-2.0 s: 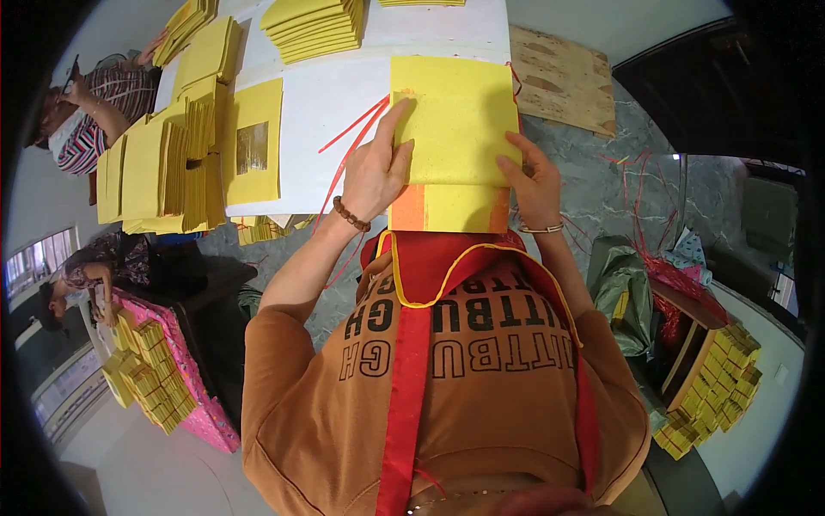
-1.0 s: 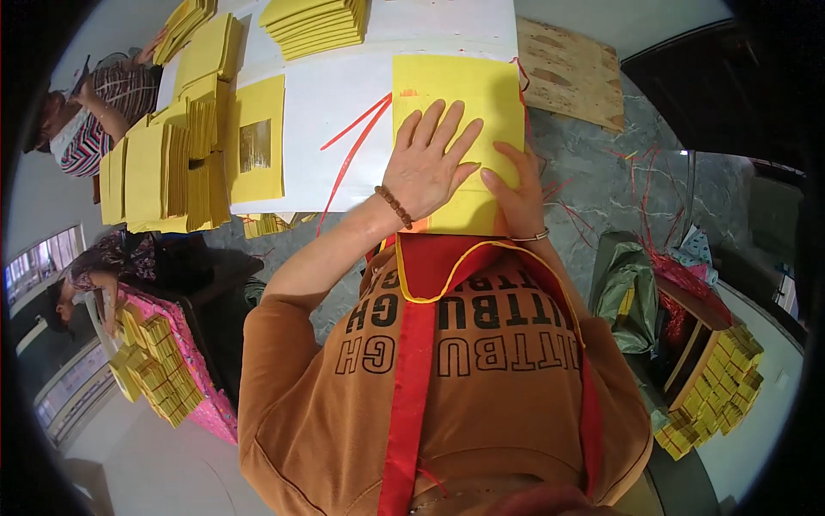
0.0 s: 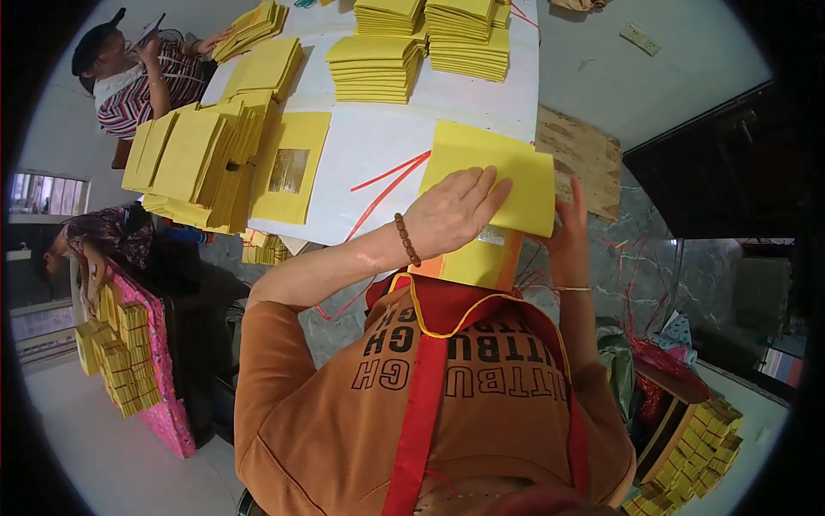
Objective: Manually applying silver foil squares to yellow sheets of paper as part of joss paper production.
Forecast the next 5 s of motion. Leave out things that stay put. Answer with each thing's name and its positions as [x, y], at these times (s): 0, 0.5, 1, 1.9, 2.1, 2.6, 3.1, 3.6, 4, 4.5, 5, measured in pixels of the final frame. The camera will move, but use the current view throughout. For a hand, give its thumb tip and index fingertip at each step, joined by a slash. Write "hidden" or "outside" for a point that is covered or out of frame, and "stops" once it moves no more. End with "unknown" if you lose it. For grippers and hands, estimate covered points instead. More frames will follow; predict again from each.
yellow joss paper bunch with silver foil: [490, 188] [485, 72] [455, 96] [458, 131] stops
left hand: [477, 216]/[504, 180] [458, 190]/[474, 154] [449, 221]/[464, 198] [434, 280]/[454, 253] [433, 278]/[450, 257] [437, 243]/[442, 244] [441, 239]/[441, 241] [442, 236]/[437, 239] [443, 237]/[436, 241] [441, 240]/[436, 243] [443, 243]/[445, 242]
right hand: [559, 204]/[560, 179] [518, 85]/[516, 69] [480, 104]/[481, 94] [500, 234]/[497, 223] [503, 230]/[498, 227] [514, 215]/[500, 215] [517, 216]/[503, 216] [534, 225]/[505, 215] [539, 234]/[504, 214] unknown

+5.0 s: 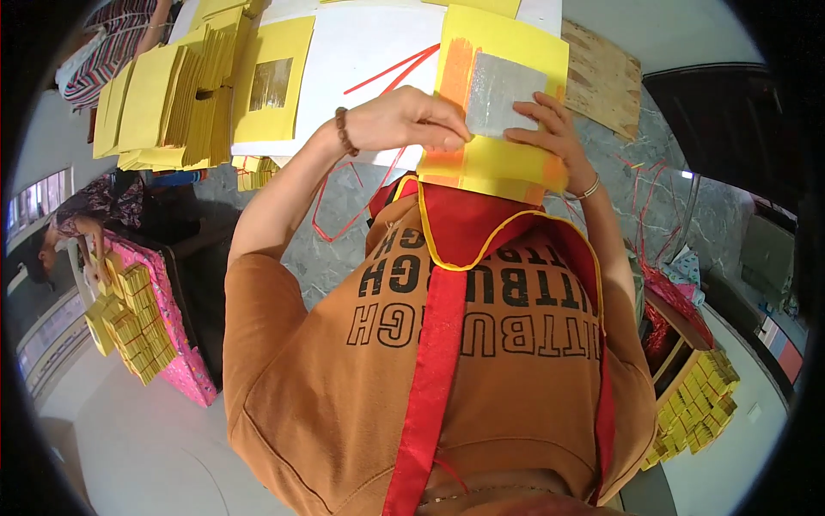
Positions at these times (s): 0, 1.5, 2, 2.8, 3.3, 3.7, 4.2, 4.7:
yellow joss paper bunch with silver foil: [500, 98] [495, 100] [496, 98] [491, 98] [492, 96] [499, 87] outside outside
left hand: [460, 145]/[462, 144] [448, 109]/[446, 75] [445, 104]/[446, 54] [491, 172]/[510, 119] [475, 145]/[502, 111] [476, 120]/[502, 90] [501, 130]/[520, 85] [499, 135]/[507, 98]
right hand: [522, 156]/[511, 134] [531, 125]/[542, 98] [530, 122]/[540, 97] [495, 174]/[513, 130] [490, 186]/[498, 139] [579, 121]/[570, 105] outside outside

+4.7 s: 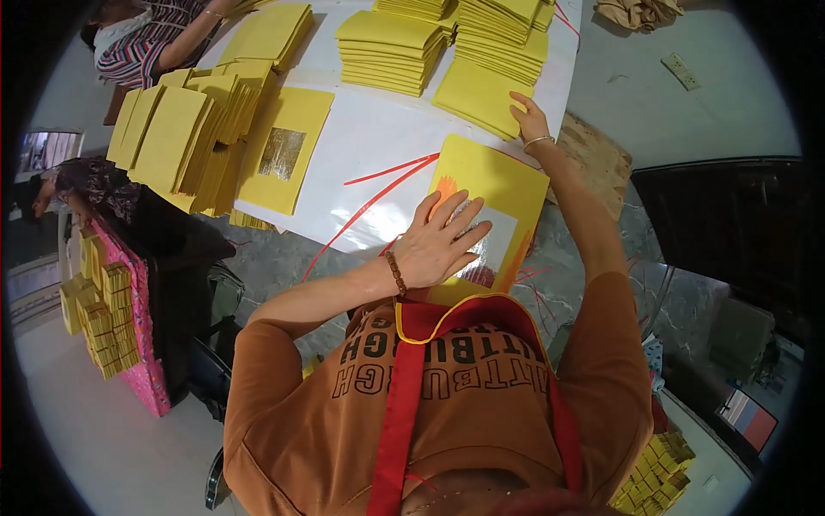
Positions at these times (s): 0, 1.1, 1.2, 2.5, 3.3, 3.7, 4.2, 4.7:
yellow joss paper bunch with silver foil: [482, 98] [481, 115] stops
yellow joss paper bunch with silver foil: [474, 232] [474, 232] [474, 232] [473, 236] [479, 226] [468, 257] [474, 223] [474, 226]
left hand: [472, 257]/[485, 226] [445, 250]/[461, 227] [436, 257]/[450, 234] [422, 263]/[422, 264] [423, 251]/[445, 229] [418, 281]/[435, 267] [433, 227]/[435, 212] [426, 221]/[416, 166]
right hand: [507, 106]/[506, 94] [520, 213]/[528, 190] [511, 242]/[517, 222] [530, 268]/[501, 250] [498, 274]/[494, 262] [490, 306]/[494, 289] [504, 250]/[535, 217] [506, 245]/[515, 224]

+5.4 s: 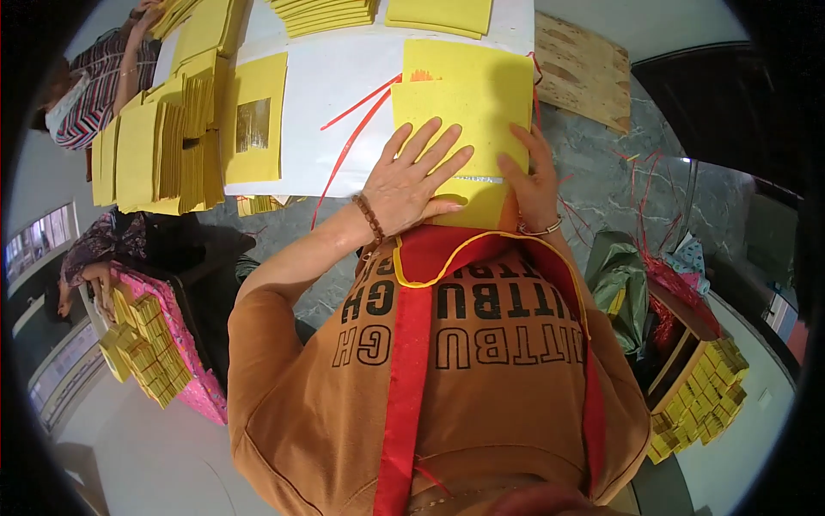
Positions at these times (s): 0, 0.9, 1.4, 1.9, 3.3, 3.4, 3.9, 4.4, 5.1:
yellow joss paper bunch with silver foil: [462, 129] [452, 98] outside [435, 1] [453, 40] stops
left hand: [456, 206]/[471, 149] [449, 135]/[470, 98] [430, 143]/[450, 108] [442, 156]/[455, 129] [431, 188]/[430, 181] [429, 182]/[430, 179] [426, 174]/[427, 178] [420, 201]/[441, 160] [421, 182]/[426, 172]
right hand: [503, 158]/[511, 130] [531, 105]/[527, 71] outside [474, 11]/outside [530, 157]/[510, 155] [531, 155]/[511, 155] [532, 151]/[509, 151] [507, 177]/[503, 157] [508, 190]/[507, 174]

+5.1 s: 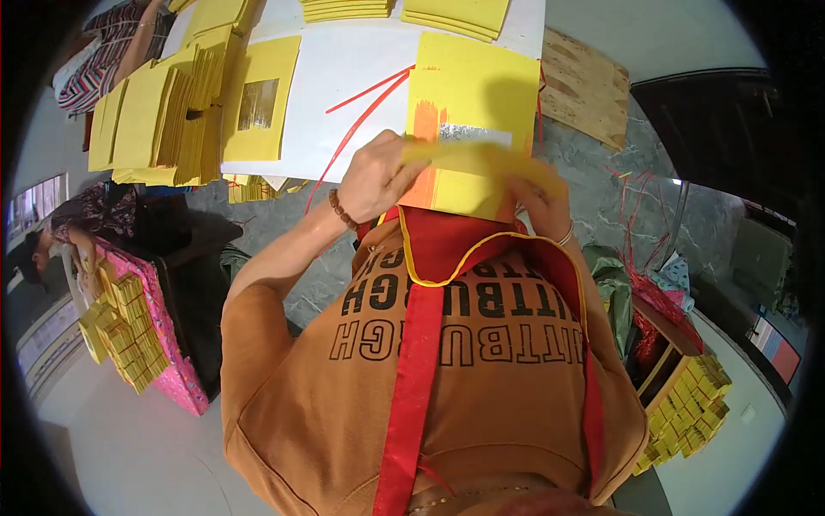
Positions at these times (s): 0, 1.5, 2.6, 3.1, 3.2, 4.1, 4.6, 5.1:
yellow joss paper bunch with silver foil: [473, 133] [471, 116] [478, 108] outside outside outside [477, 32] [477, 32]
left hand: [423, 168]/[429, 159] [469, 180]/[486, 126] [457, 139]/[491, 107] [442, 140]/[471, 109] [442, 145]/[459, 115] [442, 148]/[456, 127] [420, 210]/[444, 169] [434, 195]/[443, 175]
right hand: [507, 185]/[507, 170] [510, 144]/[517, 121] [539, 129]/[543, 103] outside [490, 9]/outside [499, 7]/outside [505, 157]/[505, 145] [513, 149]/[503, 146]

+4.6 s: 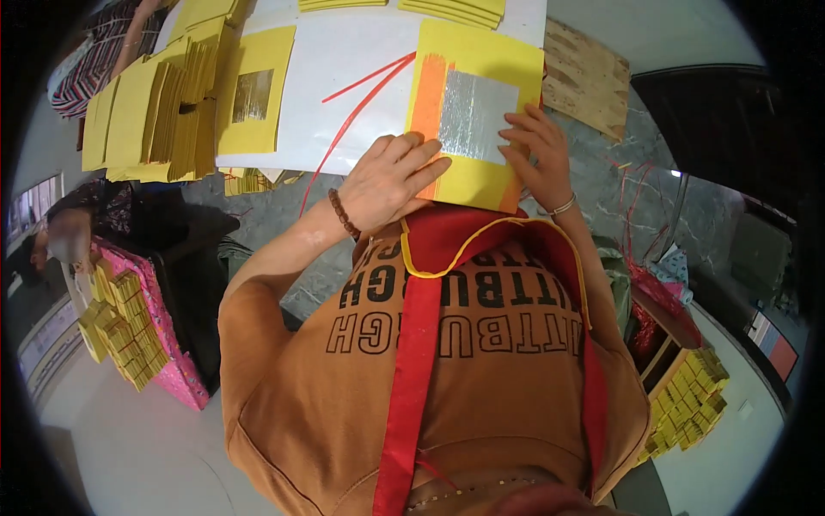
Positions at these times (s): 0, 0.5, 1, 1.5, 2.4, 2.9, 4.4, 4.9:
left hand: [420, 202]/[445, 161] [435, 187]/[444, 166] [431, 152]/[428, 154] [430, 148]/[428, 150] [429, 154]/[432, 152] [413, 157]/[445, 118] [411, 114]/[406, 101] [466, 180]/[484, 123]
right hand: [507, 148]/[507, 136] [515, 141]/[505, 137] [526, 135]/[507, 137] [535, 153]/[510, 138] [504, 167]/[500, 143] [513, 153]/[506, 140] [512, 135]/[520, 110] [504, 142]/[525, 113]

